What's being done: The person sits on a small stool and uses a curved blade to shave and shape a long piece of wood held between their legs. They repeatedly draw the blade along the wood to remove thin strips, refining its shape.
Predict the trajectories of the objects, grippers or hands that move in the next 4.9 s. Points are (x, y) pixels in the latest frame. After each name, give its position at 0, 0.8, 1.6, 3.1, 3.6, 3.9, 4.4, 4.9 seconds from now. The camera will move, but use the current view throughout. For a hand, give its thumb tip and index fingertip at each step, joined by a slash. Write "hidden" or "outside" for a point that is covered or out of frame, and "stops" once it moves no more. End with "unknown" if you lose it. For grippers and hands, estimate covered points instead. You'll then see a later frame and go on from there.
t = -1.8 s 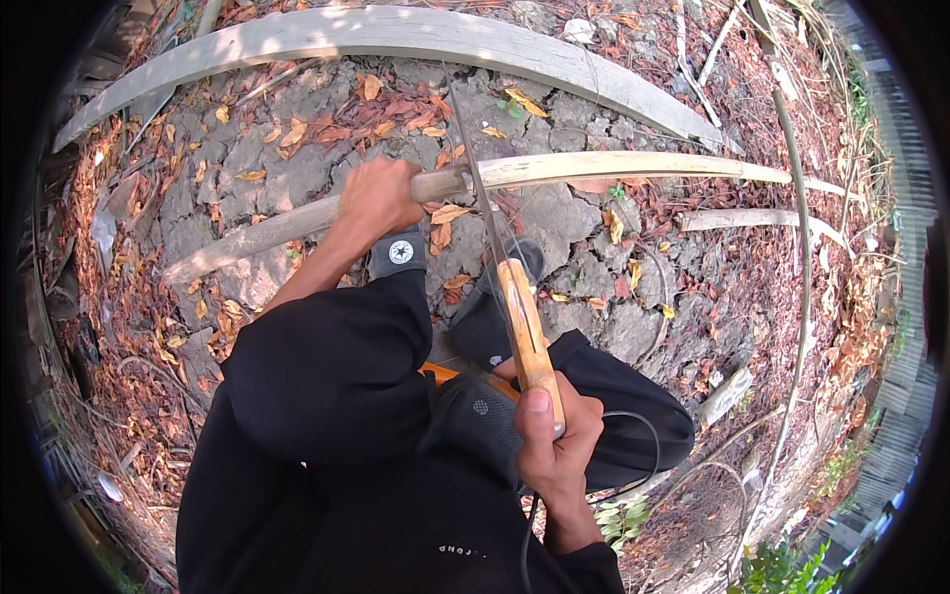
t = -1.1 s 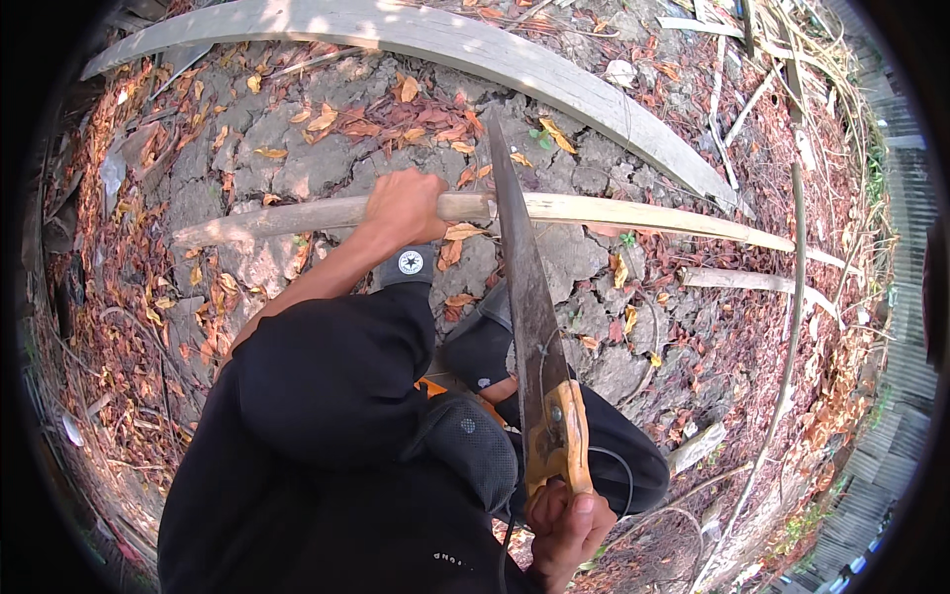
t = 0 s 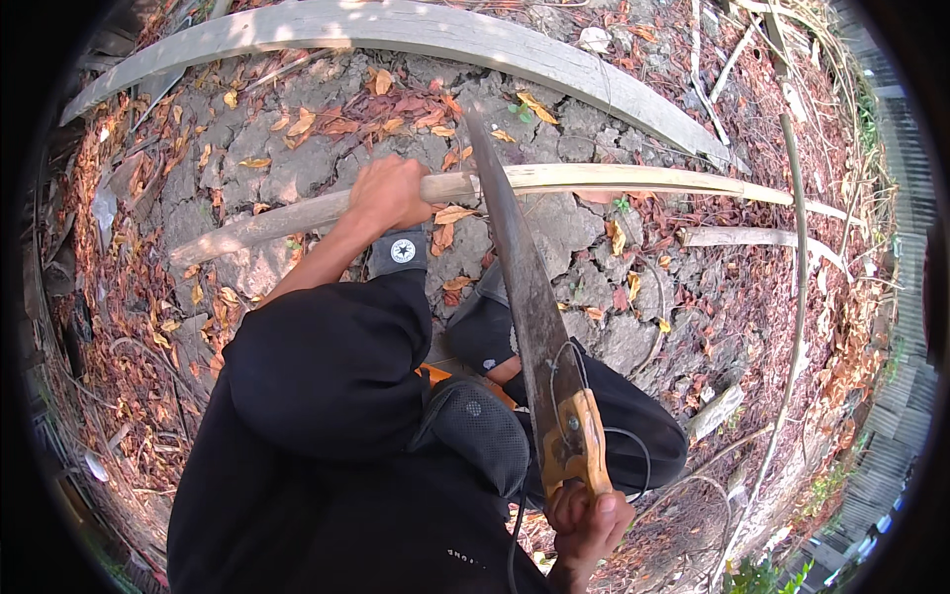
hand saw with wooden handle: (536, 319) (535, 328) (539, 305) (535, 272) (531, 295) (534, 296) (524, 249) (537, 302)
left hand: (413, 200)/(423, 181) (422, 222)/(427, 193) (420, 208)/(437, 181) (424, 192)/(442, 168) (416, 191)/(431, 170) stops
right hand: (610, 496)/(566, 521) (580, 512)/(555, 524) (578, 466)/(554, 490) (594, 415)/(568, 469) (593, 465)/(562, 506) (595, 465)/(559, 499) (541, 383)/(532, 428) (604, 477)/(570, 516)

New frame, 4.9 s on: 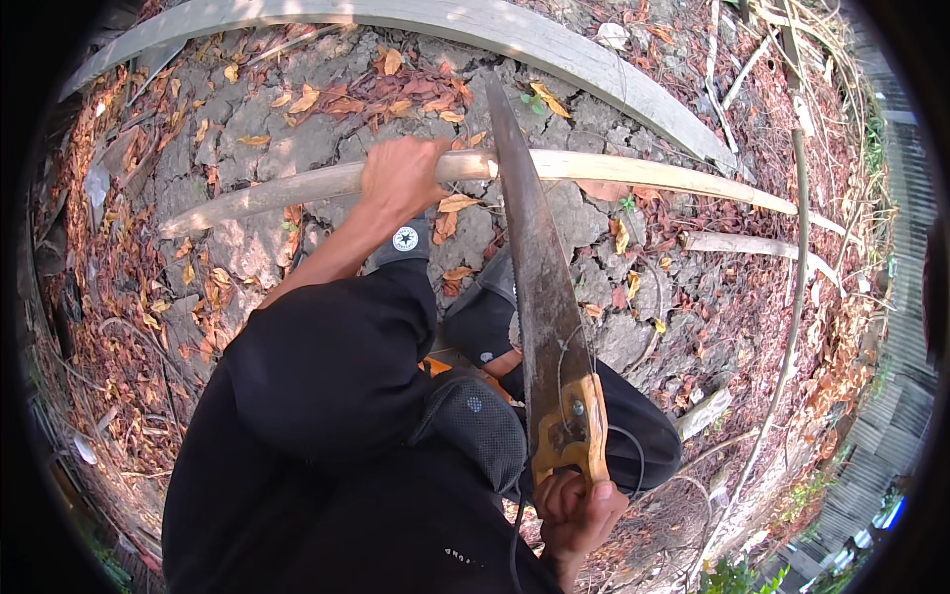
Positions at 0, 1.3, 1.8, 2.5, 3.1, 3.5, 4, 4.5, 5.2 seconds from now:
hand saw with wooden handle: (546, 297) (518, 273) (522, 295) (547, 291) (554, 308) (531, 260) (532, 319) (499, 232) (525, 244)
long partly shaved wooden pole: (469, 166) (460, 210) (462, 206) (459, 182) (462, 179) (456, 177) (457, 169) (448, 168) (453, 174)
left hand: (422, 172)/(437, 148) (415, 232)/(433, 196) (407, 220)/(443, 191) (406, 198)/(435, 165) (407, 194)/(434, 163) (410, 183)/(433, 152) (403, 186)/(430, 152) (402, 197)/(425, 164) (400, 193)/(427, 159)
right hand: (611, 477)/(574, 512) (557, 403)/(544, 463) (552, 501)/(550, 505) (613, 485)/(583, 501) (629, 503)/(587, 529) (550, 421)/(541, 453) (548, 513)/(534, 524) (485, 380)/(495, 403) (523, 395)/(530, 429)

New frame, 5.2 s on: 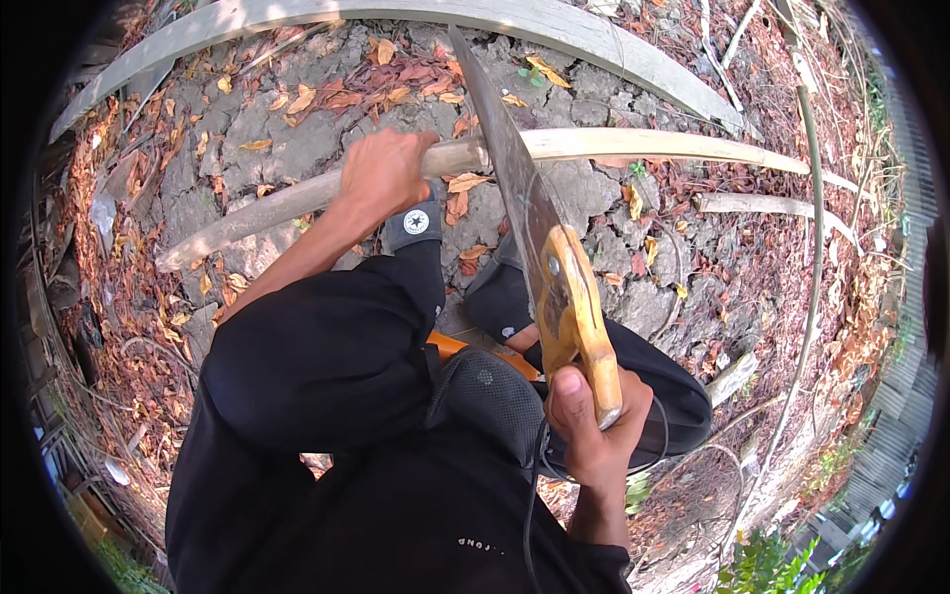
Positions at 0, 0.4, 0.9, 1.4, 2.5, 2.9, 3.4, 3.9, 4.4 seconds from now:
hand saw with wooden handle: (536, 218) (531, 271) (536, 224) (535, 266) (528, 215) (528, 237) (555, 282) (563, 253) (540, 258)
left hand: (406, 179)/(430, 143) (403, 165)/(428, 131) (407, 174)/(430, 134) (408, 168)/(430, 140) (406, 166)/(429, 131) (407, 158)/(429, 128) (405, 163)/(421, 135) stops
right hand: (546, 374)/(555, 410) (534, 486)/(545, 498) (552, 394)/(565, 434) (557, 443)/(555, 455) (534, 372)/(550, 411) (532, 416)/(545, 441) (616, 474)/(599, 492) (596, 478)/(579, 488) (557, 448)/(562, 459)

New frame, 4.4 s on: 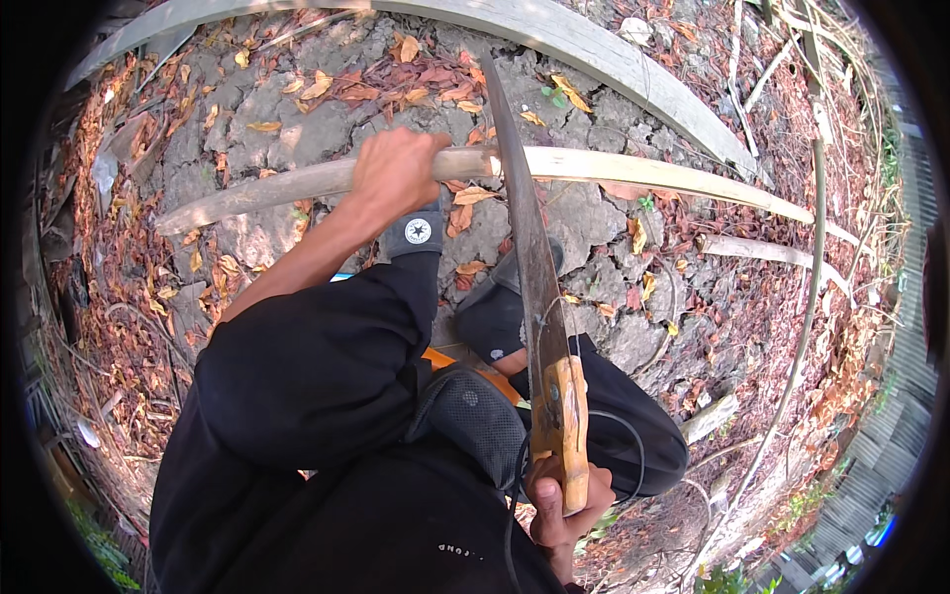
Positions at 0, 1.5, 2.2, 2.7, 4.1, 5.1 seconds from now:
hand saw with wooden handle: (542, 290) (543, 277) (560, 247) (550, 266) (545, 261) (538, 244)
long partly shaved wooden pole: (469, 165) (478, 187) (473, 180) (474, 189) (479, 185) (474, 176)
left hand: (417, 175)/(442, 146) (423, 202)/(451, 174) (420, 198)/(445, 164) (419, 206)/(443, 175) (421, 191)/(442, 162) (424, 190)/(448, 166)
right hand: (538, 480)/(540, 489) (530, 449)/(537, 469) (638, 382)/(605, 419) (544, 444)/(538, 462) (545, 440)/(544, 462) (536, 417)/(539, 445)

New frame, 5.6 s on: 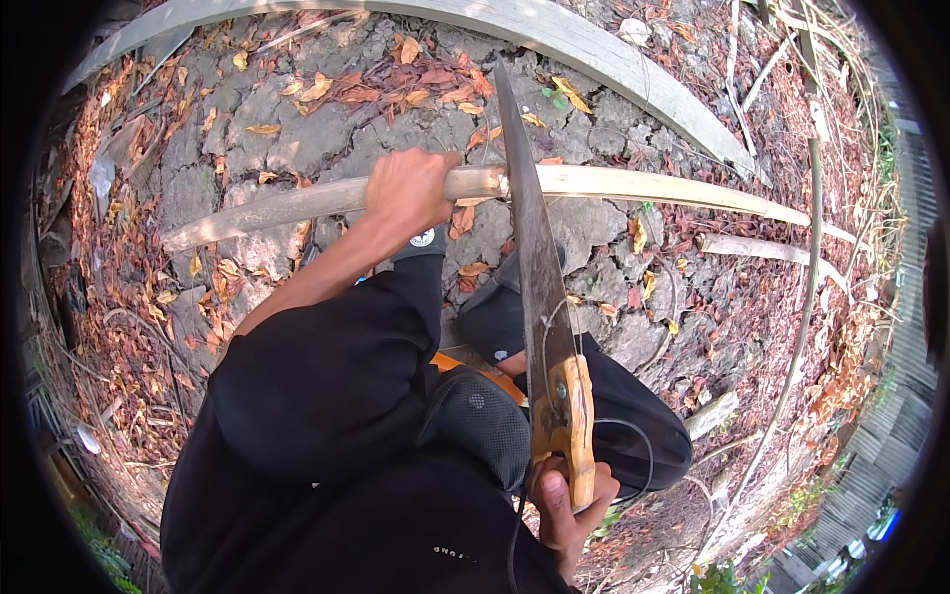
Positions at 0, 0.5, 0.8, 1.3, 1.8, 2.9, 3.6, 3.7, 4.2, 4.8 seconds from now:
hand saw with wooden handle: (543, 294) (549, 281) (552, 290) (545, 256) (550, 280) (519, 220) (514, 254) (524, 235) (524, 229) (504, 215)
long partly shaved wooden pole: (478, 183) (480, 186) (480, 180) (479, 193) (472, 191) (456, 165) (457, 164) (463, 165) (461, 164) (455, 163)
left hand: (426, 196)/(450, 169) (425, 203)/(450, 174) (428, 190)/(451, 162) (427, 202)/(448, 177) (438, 222)/(440, 185) (388, 181)/(403, 161) stops
right hand: (547, 459)/(543, 481) (550, 448)/(544, 475) (551, 448)/(546, 471) (538, 416)/(542, 441) (584, 457)/(579, 434) (550, 333)/(534, 359) (528, 362)/(512, 387) (545, 339)/(529, 378) (549, 330)/(529, 371) (504, 322)/(501, 348)

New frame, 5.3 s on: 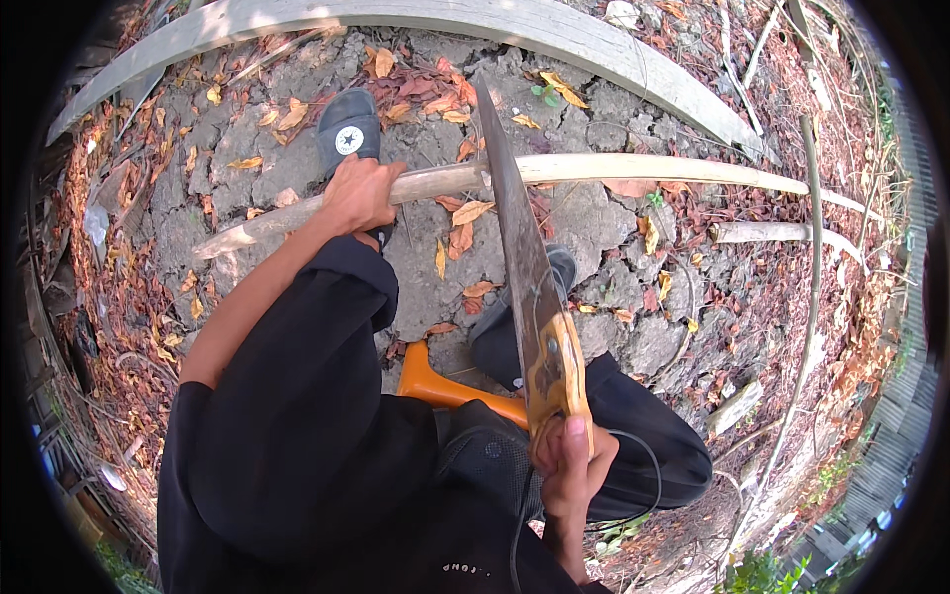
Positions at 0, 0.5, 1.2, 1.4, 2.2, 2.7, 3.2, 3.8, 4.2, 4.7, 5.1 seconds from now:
hand saw with wooden handle: (531, 279) (508, 248) (518, 285) (514, 227) (529, 288) (512, 236) (524, 263) (520, 266) (521, 268) (523, 270) (512, 221)
right hand: (563, 405)/(542, 448) (525, 363)/(515, 395) (542, 397)/(535, 439) (534, 340)/(527, 385) (562, 415)/(546, 454) (544, 355)/(537, 401) (555, 380)/(540, 421) (545, 392)/(540, 433) (520, 429)/(543, 433) (528, 395)/(524, 410) (520, 348)/(527, 376)

